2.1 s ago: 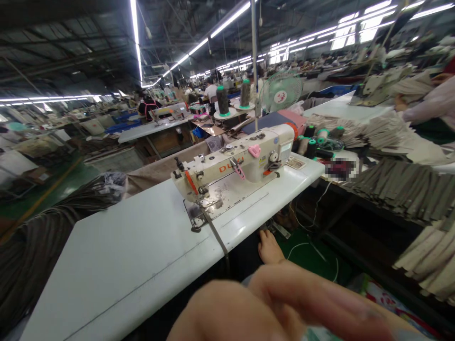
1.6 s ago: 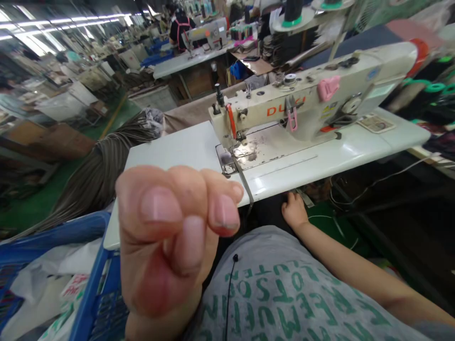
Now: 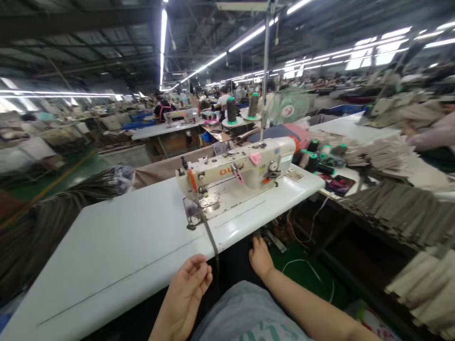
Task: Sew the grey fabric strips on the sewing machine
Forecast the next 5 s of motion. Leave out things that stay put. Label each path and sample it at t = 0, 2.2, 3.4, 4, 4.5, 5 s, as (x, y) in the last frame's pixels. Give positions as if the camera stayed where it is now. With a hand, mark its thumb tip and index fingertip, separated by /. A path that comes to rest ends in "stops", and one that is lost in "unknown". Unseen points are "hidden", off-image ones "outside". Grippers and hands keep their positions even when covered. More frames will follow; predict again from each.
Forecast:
left hand: (210, 264)/(204, 257) (291, 233)/(281, 247) (283, 237)/(285, 229) (285, 250)/(282, 248) (243, 242)/(246, 236) (200, 223)/(203, 220)

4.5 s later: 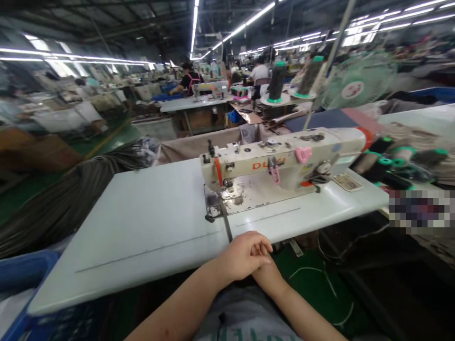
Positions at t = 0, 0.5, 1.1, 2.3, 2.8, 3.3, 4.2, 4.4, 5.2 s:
long grey fabric strip: (227, 225) (231, 239) (236, 243) (235, 238) (236, 238) (235, 233) (236, 237) stops
left hand: (269, 258)/(273, 252) (218, 219)/(222, 215) (223, 216)/(225, 208) stops
right hand: (247, 259)/(242, 251) (234, 278)/(235, 293) (235, 285)/(234, 301) (237, 273)/(239, 296) (237, 273)/(238, 293) (235, 260)/(233, 259) (235, 259)/(235, 276) stops

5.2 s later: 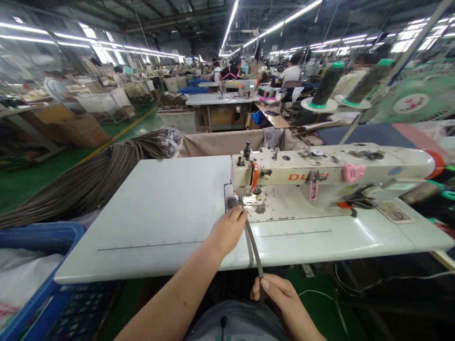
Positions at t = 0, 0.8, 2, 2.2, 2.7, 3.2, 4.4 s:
long grey fabric strip: (255, 248) (252, 245) (271, 247) (273, 257) (262, 262) (258, 259) (205, 257)
left hand: (242, 221)/(246, 215) (243, 221)/(245, 216) (245, 220)/(246, 213) (244, 220)/(246, 213) (241, 221)/(245, 218) (241, 221)/(245, 216) (203, 232)/(206, 223)
right hand: (260, 276)/(256, 298) (256, 274)/(249, 279) (318, 325)/(291, 315) outside (273, 323)/outside (262, 306)/(260, 326) (248, 311)/(235, 309)

